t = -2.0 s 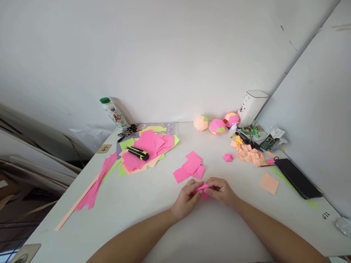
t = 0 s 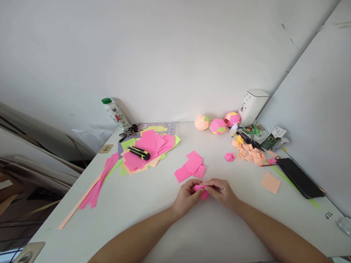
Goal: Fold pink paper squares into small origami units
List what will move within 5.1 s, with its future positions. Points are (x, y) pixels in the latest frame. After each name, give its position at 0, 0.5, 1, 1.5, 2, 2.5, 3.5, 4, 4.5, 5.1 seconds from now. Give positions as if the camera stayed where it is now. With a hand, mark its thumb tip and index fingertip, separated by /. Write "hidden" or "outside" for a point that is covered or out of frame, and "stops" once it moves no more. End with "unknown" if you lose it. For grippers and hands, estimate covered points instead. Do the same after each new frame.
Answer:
left hand: (205, 188)/(203, 184) (204, 188)/(202, 183) (203, 187)/(202, 185) (203, 187)/(201, 189) (203, 184)/(200, 190) (201, 184)/(198, 189) (201, 185)/(199, 189) (205, 193)/(200, 194) (200, 185)/(196, 189) (205, 191)/(200, 194)
right hand: (206, 187)/(203, 189) (206, 187)/(201, 186) (206, 188)/(200, 187) (206, 189)/(201, 191) (206, 189)/(203, 192) (206, 188)/(204, 193) (207, 187)/(207, 192) (206, 193)/(207, 198) (210, 184)/(211, 190) (206, 193)/(208, 195)

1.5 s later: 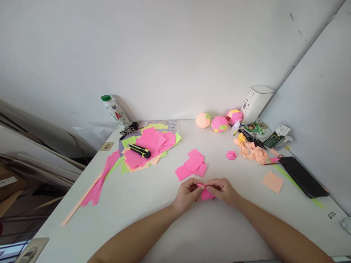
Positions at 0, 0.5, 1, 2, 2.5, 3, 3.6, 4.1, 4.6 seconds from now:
right hand: (207, 188)/(202, 189) (207, 188)/(204, 191) (208, 187)/(205, 192) (209, 186)/(209, 191) (208, 192)/(208, 197) (211, 183)/(213, 188) (208, 191)/(209, 193) (211, 188)/(213, 192) (207, 192)/(209, 196)

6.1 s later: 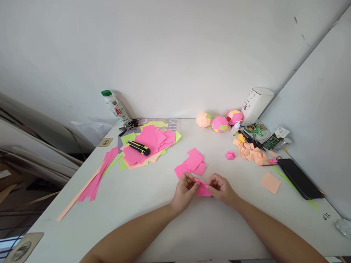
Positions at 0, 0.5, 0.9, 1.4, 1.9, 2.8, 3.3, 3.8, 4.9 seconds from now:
left hand: (200, 182)/(194, 180) (200, 182)/(192, 181) (201, 185)/(201, 177) (202, 185)/(203, 178) (204, 187)/(208, 182) (203, 188)/(209, 187) (203, 188)/(209, 188) (202, 187)/(206, 187) (203, 186)/(205, 190)
right hand: (206, 187)/(210, 187) (205, 187)/(204, 177) (205, 187)/(204, 179) (205, 186)/(210, 190) (207, 185)/(209, 187) (207, 184)/(208, 186) (208, 183)/(210, 185) (209, 182)/(210, 185) (206, 186)/(203, 187)

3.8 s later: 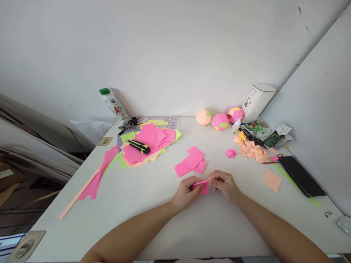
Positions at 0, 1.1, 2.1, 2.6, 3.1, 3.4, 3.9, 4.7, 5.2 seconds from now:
left hand: (202, 185)/(206, 185) (204, 184)/(205, 188) (200, 181)/(197, 186) (203, 184)/(199, 187) (202, 183)/(197, 187) (204, 185)/(199, 188) (204, 187)/(199, 189) (198, 178)/(198, 183) (201, 181)/(200, 178)
right hand: (210, 180)/(210, 183) (206, 184)/(203, 185) (207, 182)/(205, 185) (206, 184)/(206, 187) (208, 183)/(210, 187) (208, 183)/(211, 186) (209, 186)/(212, 187) (207, 182)/(207, 180) (208, 179)/(205, 179)

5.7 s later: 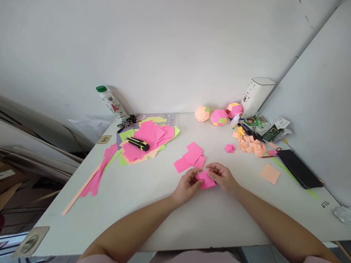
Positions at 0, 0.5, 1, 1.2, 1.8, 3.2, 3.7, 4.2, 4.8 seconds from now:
partly folded pink paper: (206, 180) (203, 177) (202, 173) (201, 176) stops
left hand: (204, 180)/(201, 172) (203, 180)/(200, 167) (200, 175)/(191, 174) (202, 179)/(198, 177) (202, 180)/(203, 171) (203, 179)/(207, 174) (202, 180)/(207, 176) stops
right hand: (208, 172)/(206, 169) (206, 175)/(204, 175) (205, 177)/(206, 179) (204, 178)/(208, 181) (205, 178)/(206, 182) (207, 176)/(207, 176) (208, 175)/(205, 173) (208, 174)/(207, 175) (209, 174)/(209, 175)

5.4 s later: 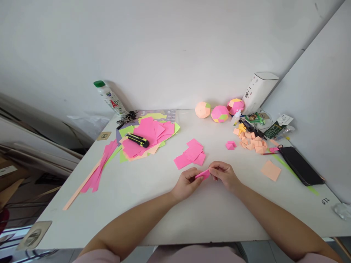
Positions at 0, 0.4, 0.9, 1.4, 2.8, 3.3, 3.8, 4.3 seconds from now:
left hand: (203, 177)/(207, 176) (204, 177)/(207, 177) (203, 175)/(206, 177) (203, 175)/(205, 176) (203, 175)/(204, 180) (203, 176)/(202, 180) (200, 174)/(197, 178) (201, 175)/(197, 179)
right hand: (210, 169)/(210, 173) (210, 171)/(207, 171) (206, 175)/(204, 176) (206, 174)/(204, 176) (206, 174)/(205, 178) (205, 177)/(206, 180) (208, 173)/(208, 177) (208, 175)/(211, 179)

